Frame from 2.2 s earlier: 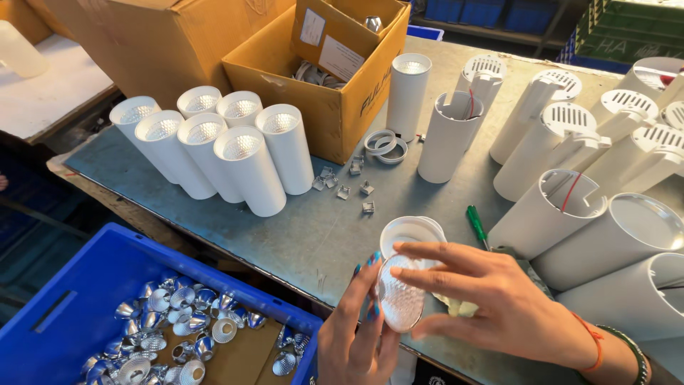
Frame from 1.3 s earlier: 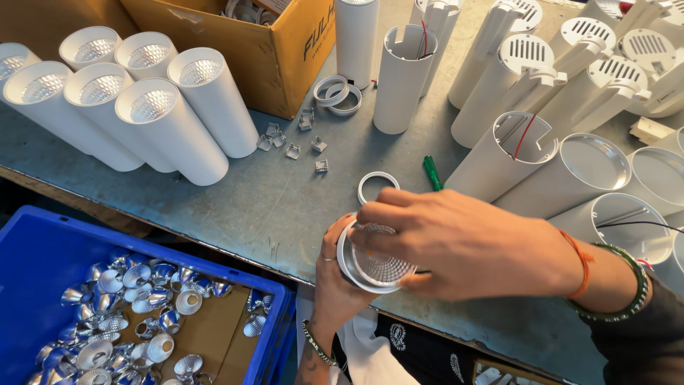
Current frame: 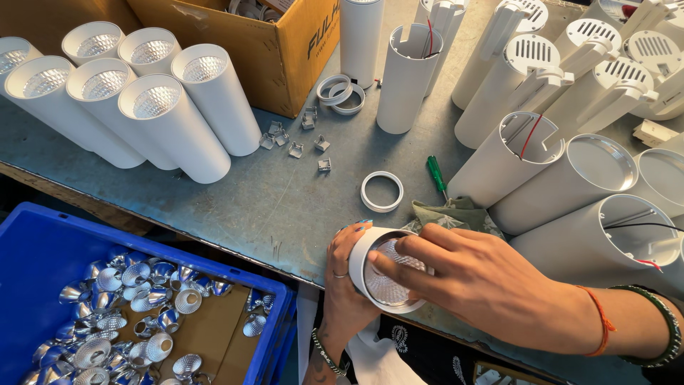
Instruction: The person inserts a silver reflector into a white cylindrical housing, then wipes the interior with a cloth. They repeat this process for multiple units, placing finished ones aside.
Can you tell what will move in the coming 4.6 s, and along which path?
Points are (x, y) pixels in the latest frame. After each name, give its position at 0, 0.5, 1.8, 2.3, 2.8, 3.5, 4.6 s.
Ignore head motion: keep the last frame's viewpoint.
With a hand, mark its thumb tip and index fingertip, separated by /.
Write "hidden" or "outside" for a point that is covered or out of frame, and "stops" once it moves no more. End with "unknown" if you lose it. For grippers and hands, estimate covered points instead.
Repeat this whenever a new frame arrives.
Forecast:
white cylindrical housing: (376, 269) (381, 269) (362, 243) (359, 242) (358, 235) (357, 238) (358, 242)
silver faceted reflector: (392, 273) (390, 266) (362, 230) (360, 228) (357, 219) (358, 219) (366, 219)
white retaining ring: (382, 191) (382, 191) hidden hidden (388, 193) (383, 177) (352, 228)
left hand: (406, 281)/(361, 232) (408, 281)/(357, 229) (388, 258)/(340, 209) (388, 261)/(337, 212) (382, 266)/(336, 225) (383, 266)/(336, 224) (375, 271)/(335, 225)
right hand: (417, 303)/(376, 255) (418, 291)/(379, 242) (389, 257)/(349, 215) (376, 251)/(351, 209) (391, 203)/(381, 164) (405, 213)/(414, 165) (375, 266)/(310, 216)

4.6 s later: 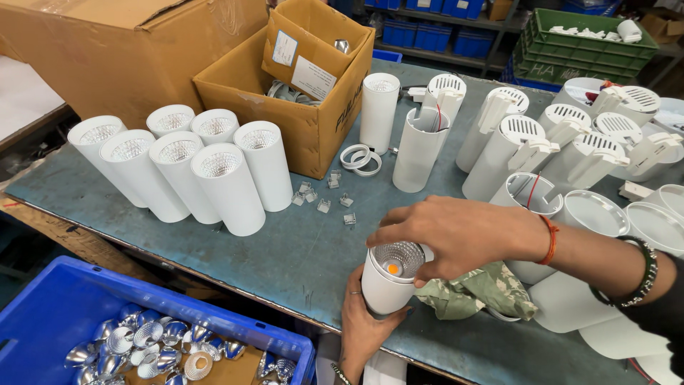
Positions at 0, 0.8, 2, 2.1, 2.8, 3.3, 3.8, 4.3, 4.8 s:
right hand: (420, 288)/(364, 247) (412, 289)/(397, 231) (405, 284)/(396, 236) (421, 289)/(365, 243) (405, 281)/(405, 235) (414, 286)/(400, 239) (421, 290)/(369, 245) (428, 293)/(367, 250) (431, 287)/(367, 256)

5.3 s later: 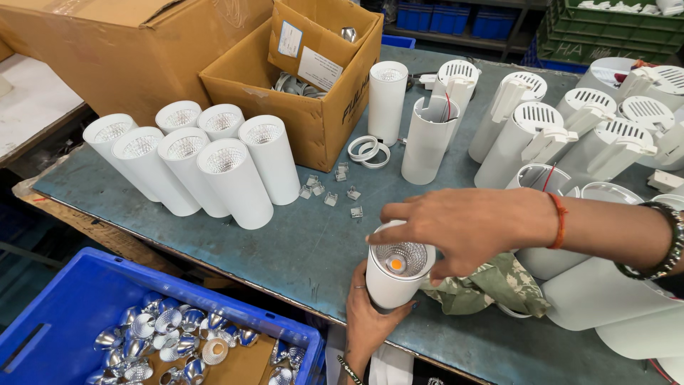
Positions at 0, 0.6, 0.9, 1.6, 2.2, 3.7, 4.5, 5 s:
left hand: (414, 304)/(374, 260) (411, 305)/(371, 261) (412, 305)/(371, 261) (413, 303)/(373, 259) (414, 304)/(372, 259) (377, 225)/(398, 219) (395, 214)/(397, 214) (409, 216)/(417, 222)
right hand: (432, 284)/(367, 239) (430, 277)/(367, 244) (393, 278)/(416, 225) (419, 287)/(376, 236) (401, 279)/(409, 231) (423, 294)/(416, 277) (423, 287)/(424, 273) (422, 289)/(425, 256)

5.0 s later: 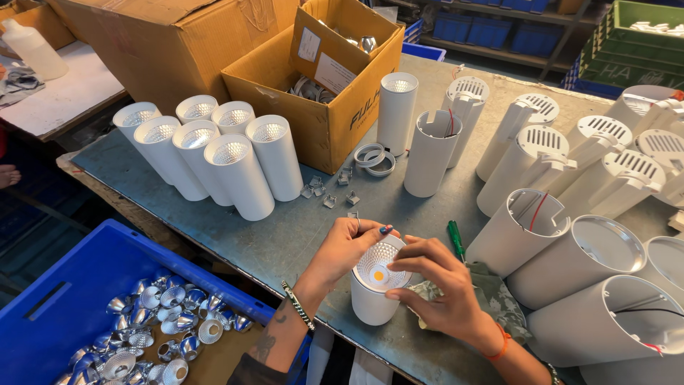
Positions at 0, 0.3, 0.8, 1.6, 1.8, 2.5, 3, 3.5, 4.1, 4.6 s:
right hand: (385, 299)/(391, 268) (392, 299)/(400, 264) (380, 310)/(387, 291) (389, 303)/(392, 275) (390, 298)/(386, 278) (394, 303)/(397, 281) (394, 297)/(401, 283) (385, 300)/(382, 284) (393, 302)/(380, 274) (402, 297)/(397, 275)

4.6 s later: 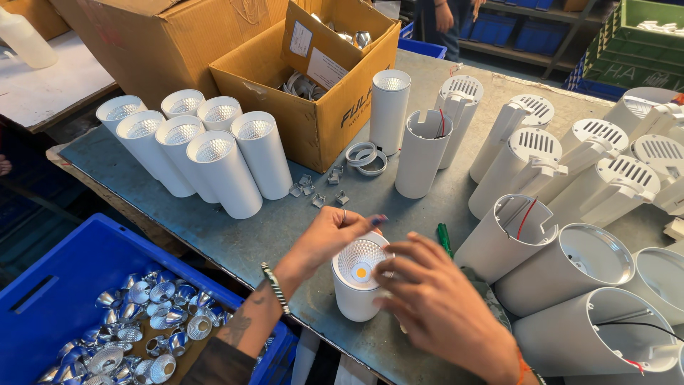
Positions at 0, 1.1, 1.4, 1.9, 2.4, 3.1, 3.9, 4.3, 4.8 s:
left hand: (378, 228)/(378, 238) (378, 233)/(371, 239) (369, 226)/(374, 235) (378, 231)/(378, 235) (376, 228)/(376, 235) (378, 226)/(376, 240) (382, 243)/(379, 244) (382, 237)/(379, 240) (380, 234)/(377, 238)
right hand: (381, 309)/(377, 285) (365, 323)/(362, 293) (385, 308)/(385, 286) (377, 316)/(376, 289) (373, 315)/(375, 293) (377, 308)/(380, 284) (361, 330)/(362, 299) (364, 319)/(366, 293) (367, 306)/(367, 293)

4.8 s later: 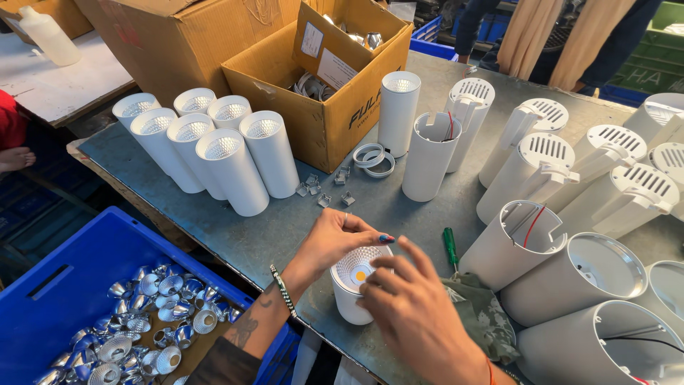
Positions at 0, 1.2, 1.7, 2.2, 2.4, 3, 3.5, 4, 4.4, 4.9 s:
white cylindrical housing: (358, 286) (360, 285) (360, 284) (359, 281) (358, 282) (355, 280) (355, 276) stops
silver faceted reflector: (361, 266) (364, 266) (363, 265) (361, 260) (361, 262) (359, 259) (357, 256) (354, 249) (356, 256) (351, 254)
white retaining ring: (362, 264) (365, 264) (363, 263) (361, 258) (361, 260) (359, 257) (358, 254) (354, 246) (356, 254) (350, 251)
left hand: (382, 237)/(380, 240) (386, 235)/(382, 240) (384, 231)/(378, 243) (365, 225)/(373, 232) (375, 230)/(387, 237) (369, 228)/(376, 233) (366, 224)/(376, 230) (355, 211)/(359, 221) (370, 227)/(373, 229) (351, 221)/(356, 223)
right hand: (366, 309)/(366, 296) (385, 314)/(369, 290) (380, 316)/(368, 287) (368, 307)/(365, 286) (351, 304)/(359, 291) (364, 307)/(351, 279) (352, 295)/(365, 284) (366, 291)/(357, 275) (355, 295)/(369, 282) (365, 288)/(367, 276)

